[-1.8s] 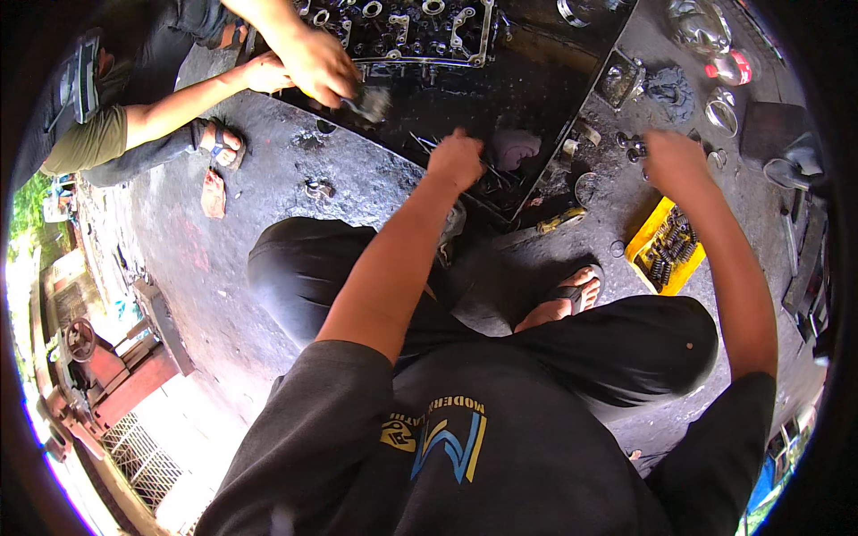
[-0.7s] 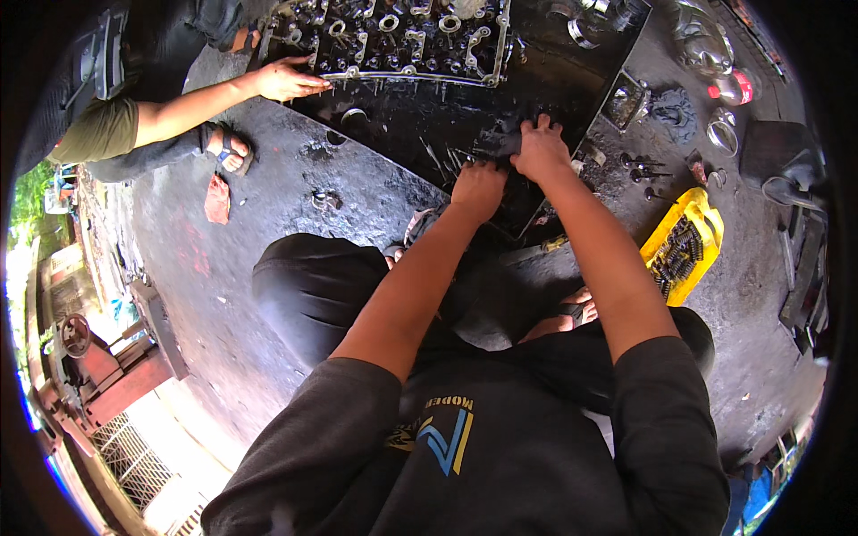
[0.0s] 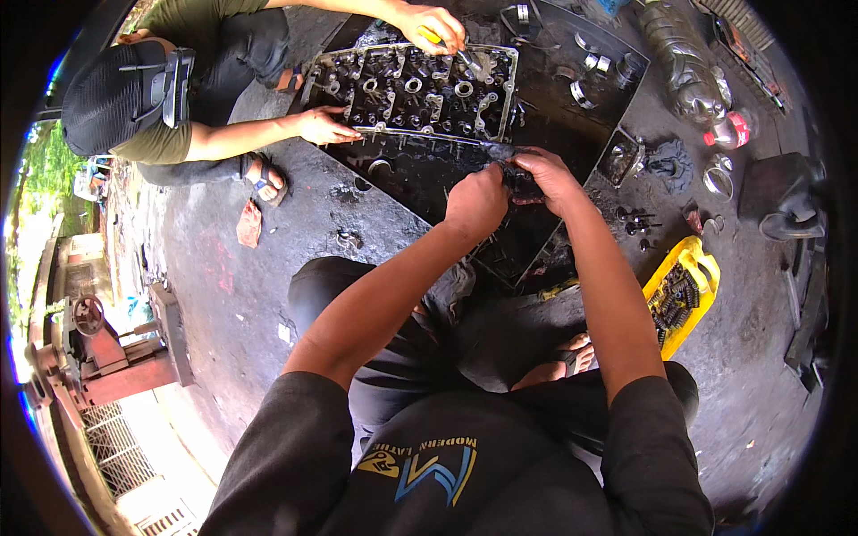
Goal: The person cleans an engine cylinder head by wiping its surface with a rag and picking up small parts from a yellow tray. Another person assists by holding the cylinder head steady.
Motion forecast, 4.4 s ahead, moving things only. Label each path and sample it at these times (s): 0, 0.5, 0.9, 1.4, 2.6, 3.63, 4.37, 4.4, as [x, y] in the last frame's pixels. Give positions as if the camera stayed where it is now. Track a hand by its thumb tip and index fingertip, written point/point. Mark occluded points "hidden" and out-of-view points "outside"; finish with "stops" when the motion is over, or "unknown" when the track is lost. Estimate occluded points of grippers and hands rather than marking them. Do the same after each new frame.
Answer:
dark grey rag: [516, 174] [510, 156] [523, 158] [521, 139] [478, 190] [523, 226] [516, 229] [515, 229]
metal engine valve: hidden [482, 158] [487, 156] [483, 125] [462, 176] [636, 214] hidden hidden
left hand: [502, 188]/[493, 185] [485, 163]/[484, 163] [487, 162]/[485, 168] [478, 138]/[484, 143] [458, 148]/[442, 154] [448, 191]/[437, 190] [462, 218]/[468, 210] [460, 218]/[467, 211]
right hand: [512, 154]/[509, 156] [511, 164]/[507, 147] [519, 143]/[510, 141] [538, 134]/[514, 134] [478, 201]/[482, 185] [651, 240]/[652, 239] [534, 234]/[524, 217] [534, 231]/[524, 214]

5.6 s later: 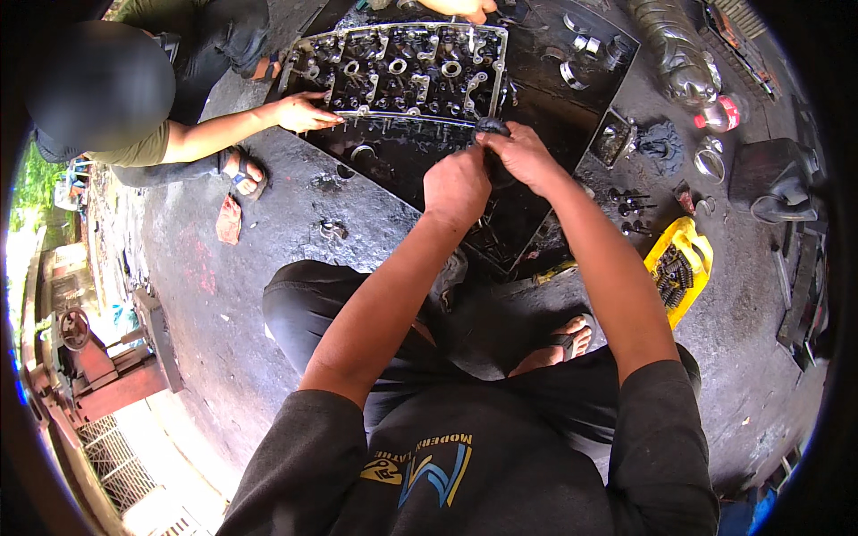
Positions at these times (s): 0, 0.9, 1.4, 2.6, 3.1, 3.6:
dark grey rag: [492, 134] [490, 145] [499, 124] [458, 142] [516, 202] [516, 202]
metal engine valve: hidden [465, 142] [465, 118] [443, 121] [470, 156] [646, 166]
left hand: [483, 165]/[476, 168] [473, 144]/[471, 155] [462, 126]/[471, 133] [438, 110]/[429, 126] [439, 123]/[443, 135] [447, 153]/[441, 160]
right hand: [481, 139]/[494, 139] [491, 121]/[481, 122] [517, 102]/[495, 103] [462, 159]/[473, 149] [492, 188]/[498, 176] [662, 165]/[664, 161]

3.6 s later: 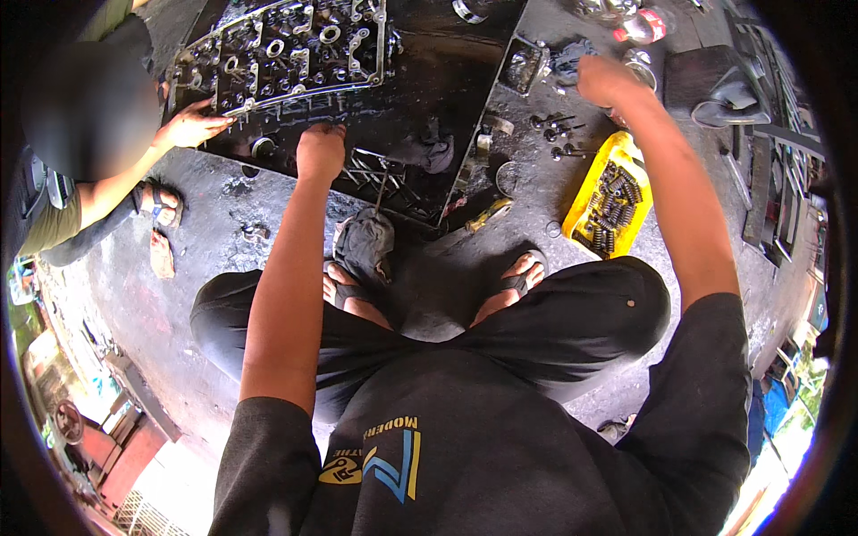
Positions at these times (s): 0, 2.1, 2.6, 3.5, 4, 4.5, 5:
dark grey rag: [426, 150] [395, 82] [392, 65] [424, 56] [391, 64] [351, 101] [407, 142]
metal engine valve: hidden [370, 105] [378, 92] [374, 71] [371, 70] [360, 90] [350, 108]
left hand: [344, 122]/[341, 130] [373, 113]/[371, 115] [375, 102]/[372, 115] [365, 95]/[375, 67] [360, 70]/[384, 74] [319, 69]/[336, 66] [307, 76]/[323, 76]
right hand: [583, 83]/[586, 78] [377, 96]/[389, 77] [378, 83]/[397, 78] [436, 24]/[416, 44] [371, 95]/[379, 95] [362, 146]/[381, 131] [390, 144]/[406, 134]

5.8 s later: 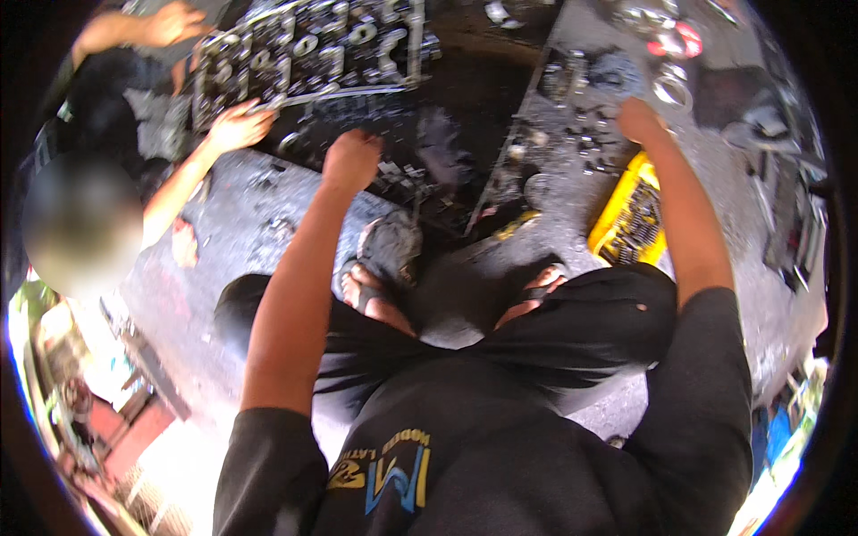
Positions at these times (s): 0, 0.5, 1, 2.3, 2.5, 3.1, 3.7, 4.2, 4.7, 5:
dark grey rag: [440, 145] [440, 145] [455, 117] [432, 105] [454, 87] [444, 87] [452, 81] [456, 78] [421, 121] [446, 170]
metal engine valve: hidden hidden [412, 171] [432, 129] [437, 118] hidden hidden [410, 77] [398, 83] hidden
left hand: [377, 140]/[371, 150] [424, 187]/[410, 173] [400, 160]/[400, 156] [411, 115]/[410, 121] [431, 115]/[427, 126] [432, 118]/[434, 118] [456, 114]/[468, 114] [409, 91]/[430, 87] [381, 84]/[396, 82] [371, 102]/[378, 96]
right hand: [627, 116]/[631, 113] [456, 159]/[443, 117] [458, 145]/[464, 105] [443, 67]/[430, 94] [471, 55]/[450, 72] [442, 89]/[445, 83] [446, 85]/[454, 82] [441, 73]/[447, 77] [419, 159]/[429, 141] [466, 168]/[474, 149]

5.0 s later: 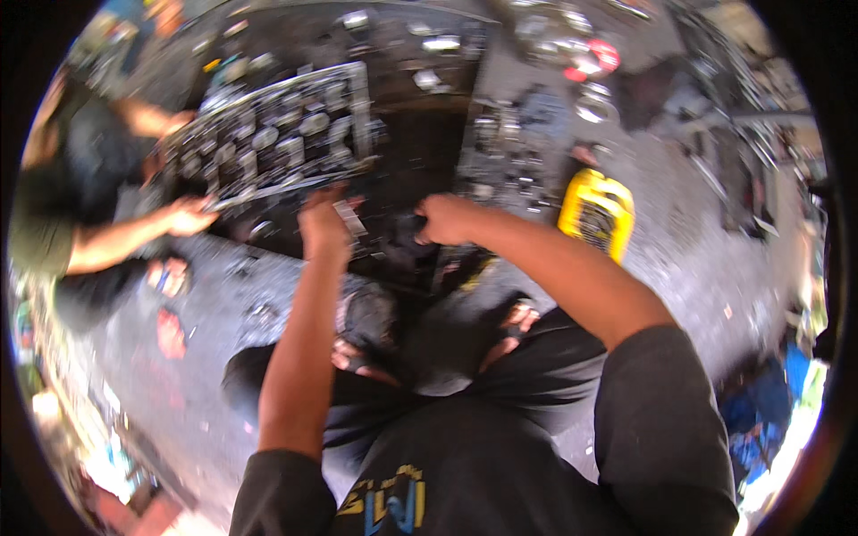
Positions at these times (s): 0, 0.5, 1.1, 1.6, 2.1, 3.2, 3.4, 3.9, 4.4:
black plastic jerry can: [662, 91] [655, 97] [652, 91] [445, 65] [410, 69] outside outside [676, 80] [666, 105]
left hand: [330, 188]/[335, 181] [345, 195]/[336, 193] [360, 178]/[356, 177] [310, 170]/[320, 176] [303, 181]/[313, 182] [310, 179]/[318, 180] [315, 178]/[322, 178] [338, 182]/[343, 183] [369, 223]/[372, 229]
right hand: [423, 234]/[428, 215] [686, 109]/[695, 126] [676, 26]/[664, 11] [321, 19]/outside [298, 38]/[319, 0] [252, 42]/[258, 15] [243, 71]/[245, 46] outside [704, 126]/[702, 106]

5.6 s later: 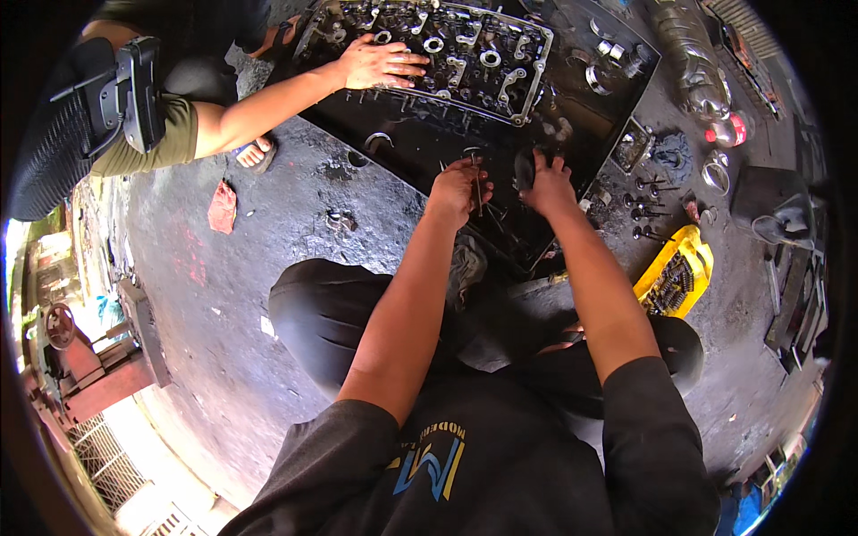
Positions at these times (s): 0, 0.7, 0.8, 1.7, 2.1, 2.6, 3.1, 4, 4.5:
dark grey rag: [526, 170] [502, 162] [501, 164] [543, 195] [543, 195] [543, 195] [520, 182] [532, 168] [539, 158]
metal engine valve: [477, 181] hidden hidden [486, 157] [693, 164] hidden hidden hidden hidden
metal engine valve: hidden hidden hidden hidden hidden hidden [473, 167] [485, 166] [475, 139]
left hand: [474, 166]/[478, 162] [474, 148]/[483, 152] [469, 149]/[477, 153] [447, 135]/[467, 136] [480, 207]/[481, 199] [488, 189]/[489, 180] [473, 183]/[476, 176] [493, 168]/[492, 165] [482, 155]/[486, 138]
right hand: [531, 187]/[538, 158] [477, 185]/[494, 177] [476, 186]/[491, 177] [510, 174]/[515, 174] [706, 167]/[711, 170] [680, 214]/[686, 210] [528, 207]/[507, 167] [524, 139]/[513, 159] [537, 129]/[516, 139]

